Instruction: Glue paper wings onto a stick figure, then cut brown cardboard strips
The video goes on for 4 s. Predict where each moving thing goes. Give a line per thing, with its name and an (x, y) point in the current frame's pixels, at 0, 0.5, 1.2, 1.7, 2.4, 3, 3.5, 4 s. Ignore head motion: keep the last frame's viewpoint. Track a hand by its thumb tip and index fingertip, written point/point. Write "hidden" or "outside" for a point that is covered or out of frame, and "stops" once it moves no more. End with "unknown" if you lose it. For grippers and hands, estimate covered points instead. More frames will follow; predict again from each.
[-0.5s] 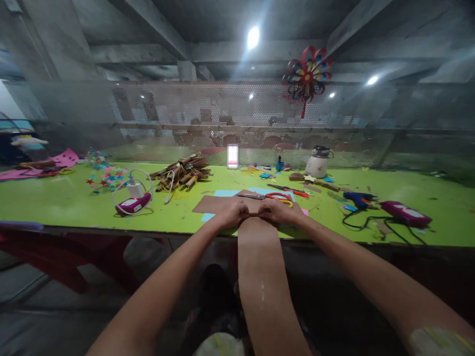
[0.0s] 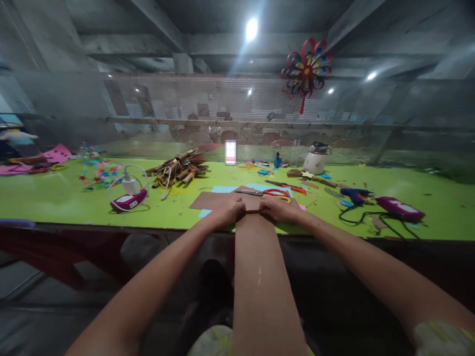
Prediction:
long brown cardboard strip: (262, 280) (262, 282) (262, 277) (259, 277) (254, 273) (251, 274) (248, 273) (259, 265)
left hand: (244, 213)/(244, 214) (242, 213)/(240, 216) (253, 206)/(244, 213) (259, 210)/(249, 215) (252, 209)/(246, 214) (249, 209)/(240, 214) (244, 208)/(231, 213) (236, 202)/(233, 209)

